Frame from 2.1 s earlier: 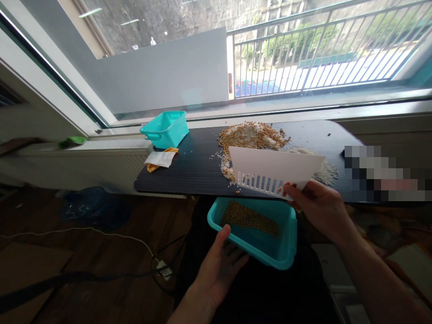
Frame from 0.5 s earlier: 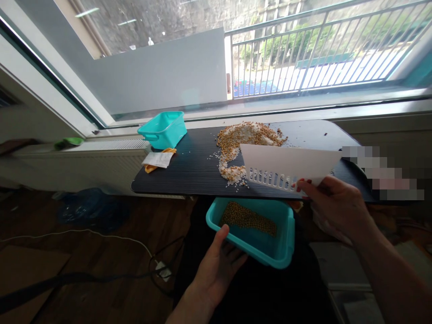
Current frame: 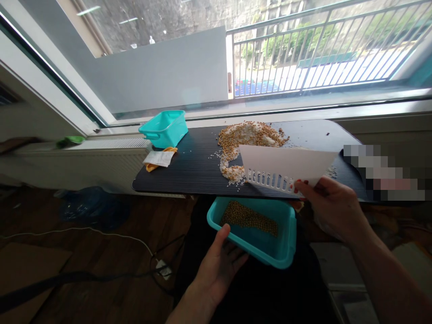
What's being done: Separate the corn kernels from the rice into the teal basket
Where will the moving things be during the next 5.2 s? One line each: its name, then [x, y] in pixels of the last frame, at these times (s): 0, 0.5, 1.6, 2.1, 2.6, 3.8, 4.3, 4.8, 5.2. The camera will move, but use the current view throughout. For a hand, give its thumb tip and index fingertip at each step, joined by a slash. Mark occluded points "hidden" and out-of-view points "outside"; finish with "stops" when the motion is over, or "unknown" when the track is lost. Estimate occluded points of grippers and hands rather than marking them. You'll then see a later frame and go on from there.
white slotted plastic scraper: [285, 168] [282, 169] hidden [323, 170] [278, 192] [299, 159] [274, 154] [268, 160] [266, 164]

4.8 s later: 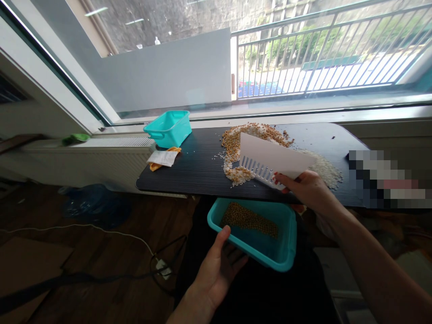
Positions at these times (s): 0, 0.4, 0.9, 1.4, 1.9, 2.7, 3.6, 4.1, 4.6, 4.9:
white slotted plastic scraper: [272, 162] [270, 166] [278, 169] [277, 186] [289, 179] [293, 180] [283, 182] [281, 186] [283, 181] [296, 171]
right hand: [276, 175]/[276, 181] [275, 181]/[278, 188] [282, 186]/[284, 195] [284, 200]/[282, 200] [295, 195]/[297, 202] [299, 196]/[301, 201] [290, 198]/[286, 195] [288, 202]/[284, 200] [293, 196]/[296, 202] [299, 189]/[301, 194]

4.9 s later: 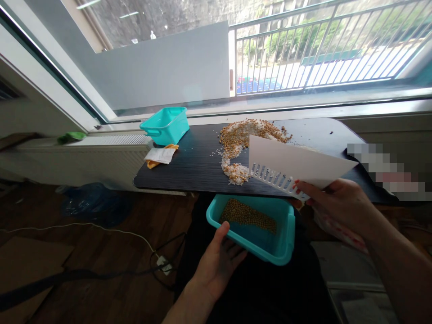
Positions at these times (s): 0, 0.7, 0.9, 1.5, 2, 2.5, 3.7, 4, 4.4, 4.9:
white slotted plastic scraper: [296, 167] [281, 171] [283, 175] [288, 183] [274, 182] [276, 170] [285, 175] [279, 172] [278, 177] [275, 175]
right hand: [298, 184]/[301, 189] [288, 185]/[290, 190] [292, 190]/[293, 192] [295, 198]/[296, 201] [280, 193]/[279, 195] [283, 182]/[283, 185] [295, 190]/[294, 192] [288, 187]/[289, 190] [287, 190]/[286, 192] [281, 190]/[283, 195]

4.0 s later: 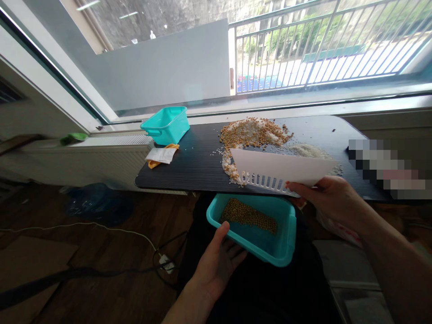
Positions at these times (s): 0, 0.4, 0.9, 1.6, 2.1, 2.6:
white slotted plastic scraper: [279, 171] [278, 176] [275, 174] [286, 176] [311, 179] [297, 171]
right hand: [288, 186]/[289, 189] [287, 189]/[287, 191] [281, 189]/[284, 194] [284, 194]/[287, 202] [306, 198]/[305, 202] [289, 192]/[287, 193]

